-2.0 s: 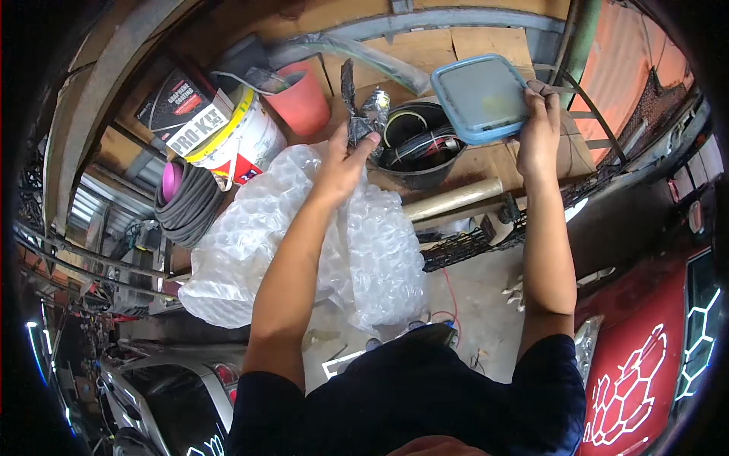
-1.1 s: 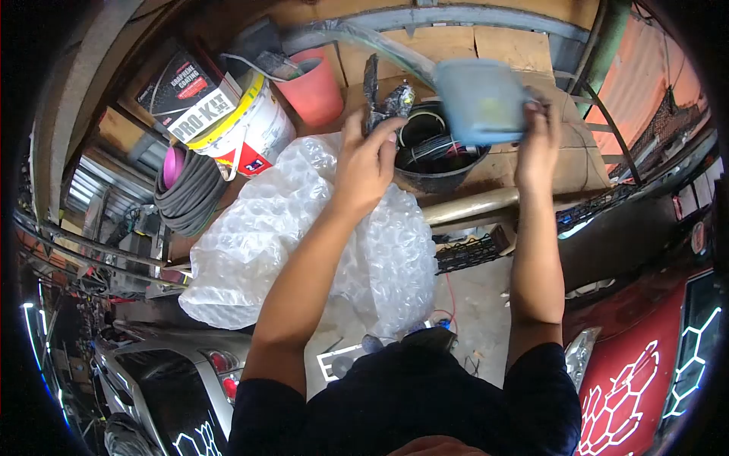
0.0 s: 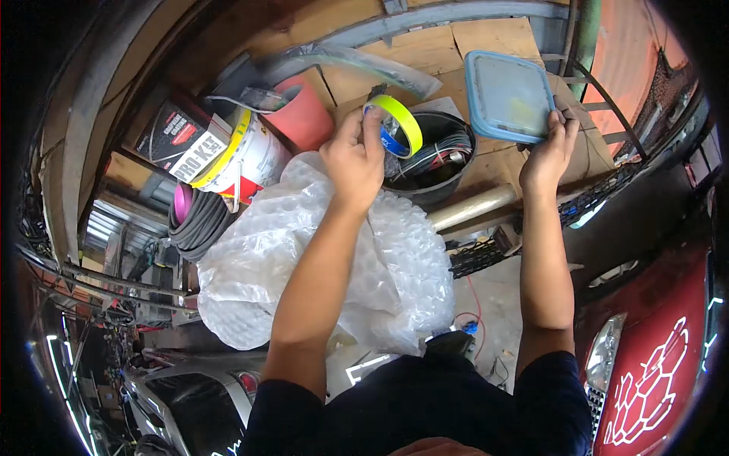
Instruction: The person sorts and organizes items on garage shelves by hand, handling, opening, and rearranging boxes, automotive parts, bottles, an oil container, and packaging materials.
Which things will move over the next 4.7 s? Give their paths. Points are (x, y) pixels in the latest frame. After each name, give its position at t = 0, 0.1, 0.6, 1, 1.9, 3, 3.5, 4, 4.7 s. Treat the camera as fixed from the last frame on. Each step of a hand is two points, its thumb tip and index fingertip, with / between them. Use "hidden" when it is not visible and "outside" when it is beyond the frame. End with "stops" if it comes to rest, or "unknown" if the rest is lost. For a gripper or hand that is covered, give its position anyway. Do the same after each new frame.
blue lidded plastic container: (509, 97) (500, 100) (415, 137) (433, 136) (422, 128) (361, 74) stops
neon yellow tape roll: (392, 125) (383, 122) (366, 105) (495, 104) (502, 168) (502, 168) (470, 130) (411, 188) (408, 192)
black bucket with cables: (431, 157) (431, 157) (431, 157) (431, 157) (404, 187) (366, 106) stops
bubble wrap sheet: (330, 256) (330, 256) (330, 256) (330, 256) (308, 278) (314, 282) (302, 321) (321, 363) (340, 362)
left hand: (369, 115)/(372, 113) (361, 114)/(361, 106) (352, 108)/(322, 85) (434, 161)/(411, 110) (372, 215)/(340, 190) (327, 218)/(319, 219) (228, 310)/(232, 315) (255, 370)/(262, 377) (327, 390)/(326, 397)
right hand: (552, 113)/(551, 97) (544, 111)/(543, 91) (444, 137)/(453, 107) (510, 99)/(507, 92) (422, 204)/(413, 180) (459, 130)/(468, 95) (476, 145)/(477, 96) (431, 193)/(432, 145) (426, 185)/(431, 150)

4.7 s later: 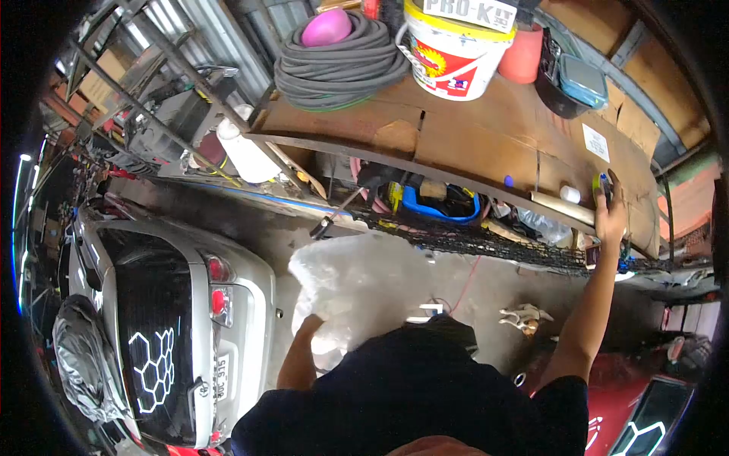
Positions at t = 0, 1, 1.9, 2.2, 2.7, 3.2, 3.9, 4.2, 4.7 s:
neon yellow tape roll: (605, 188) (449, 278) (404, 311) (412, 313) (422, 316) (409, 302) (332, 324) (342, 288) (295, 171)
bubble wrap sheet: (353, 291) (326, 330) (324, 365) (307, 353) (369, 284) stops
cardboard tube: (564, 207) (564, 207) (564, 207) (564, 207) (564, 207) (564, 207) (571, 206) (565, 182) (342, 184)
small white bottle: (569, 195) (569, 195) (569, 195) (569, 195) (569, 195) (569, 195) (579, 199) (583, 180) (461, 229)
left hand: (341, 317)/(327, 323) (336, 340)/(326, 345) (318, 379)/(305, 378) (298, 347)/(286, 346) (367, 313)/(369, 305) (379, 328)/(379, 325) (333, 313)/(332, 315) (349, 286)/(352, 277) (331, 183)/(309, 170)
right hand: (601, 189)/(611, 171) (450, 290)/(457, 260) (413, 318)/(399, 293) (421, 320)/(409, 294) (427, 326)/(421, 297) (411, 324)/(406, 299) (564, 219)/(577, 194) (556, 198)/(577, 169) (436, 251)/(450, 217)

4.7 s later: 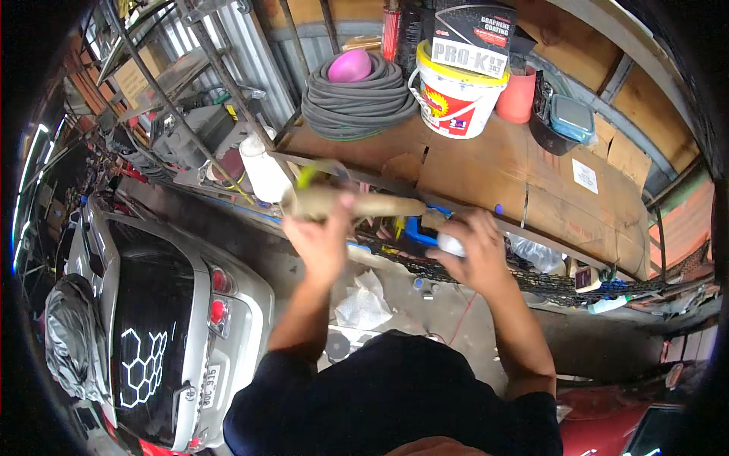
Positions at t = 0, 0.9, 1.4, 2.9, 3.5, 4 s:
neon yellow tape roll: (322, 179) (393, 5) (381, 33) (415, 151) (419, 153) (425, 155)
cardboard tube: (353, 205) (407, 32) hidden hidden hidden hidden
small white bottle: (451, 243) (491, 350) (499, 325) (514, 190) (507, 189) (578, 155)
left hand: (349, 192)/(332, 181) (412, 13)/(388, 13) (405, 35)/(389, 37) (426, 165)/(405, 142) (430, 167)/(413, 141) (436, 172)/(415, 141)
right hand: (429, 258)/(440, 228) (487, 347)/(498, 339) (488, 325)/(501, 315) (521, 186)/(510, 178) (517, 195)/(503, 185) (577, 157)/(575, 146)

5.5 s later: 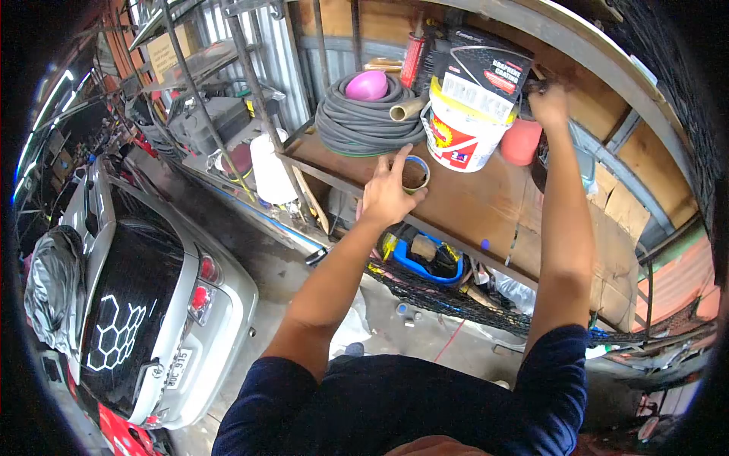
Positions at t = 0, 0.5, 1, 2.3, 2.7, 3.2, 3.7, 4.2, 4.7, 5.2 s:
neon yellow tape roll: (412, 173) (417, 174) (417, 174) (416, 175) (393, 131) (363, 92) stops
cardboard tube: (408, 108) (419, 87) (426, 73) (388, 72) (397, 72) stops
left hand: (424, 193)/(408, 149) (420, 192)/(404, 158) (418, 190)/(403, 161) (422, 189)/(405, 160) (399, 146)/(380, 123) (417, 142)/(404, 108) (474, 262)/(482, 232) (476, 255)/(488, 227) (468, 249)/(485, 227) (470, 246)/(475, 225)
right hand: (527, 83)/(538, 89) (395, 78)/(392, 60) (403, 16)/(408, 3) (396, 113)/(395, 105) (463, 338)/(466, 329) (453, 378)/(459, 374) (477, 368)/(479, 371) (563, 331)/(580, 338) (597, 355)/(612, 355) (588, 353)/(606, 348)

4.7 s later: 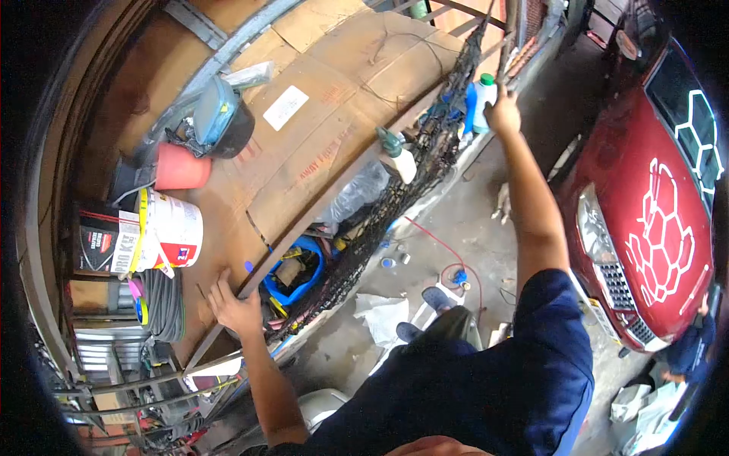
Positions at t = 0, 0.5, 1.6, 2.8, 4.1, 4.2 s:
white jug with green cap: (484, 103) (480, 115) (324, 242) (176, 198) stops
blue Delo oil jug: (458, 109) (458, 109) (458, 109) (458, 109) (458, 109) (462, 131)
right hand: (487, 104)/(498, 82) (482, 111)/(487, 84) (348, 305)/(321, 248) (385, 269)/(386, 261) unknown

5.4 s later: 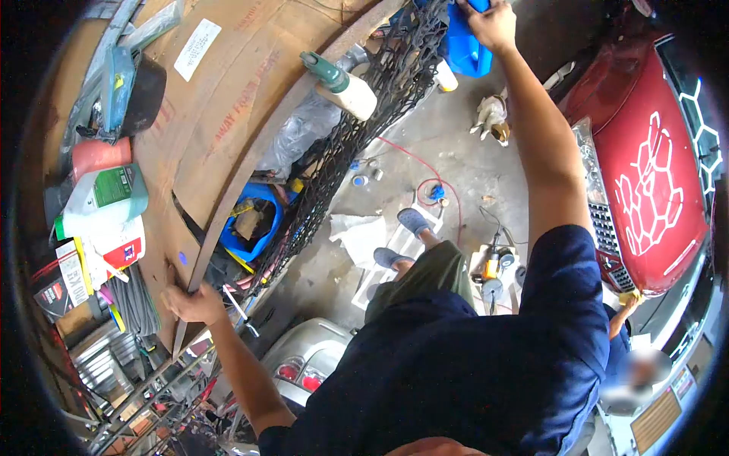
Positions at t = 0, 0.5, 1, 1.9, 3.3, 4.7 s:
blue Delo oil jug: (467, 40) (518, 86) (620, 278) hidden hidden hidden
left hand: (189, 271)/(169, 266) (192, 274)/(168, 270) (189, 277)/(169, 268) (200, 277)/(171, 269) (192, 265)/(171, 269) (259, 194)/(207, 141)
right hand: (461, 0)/(480, 4) (532, 70)/(541, 78) (658, 233)/(663, 198) unknown

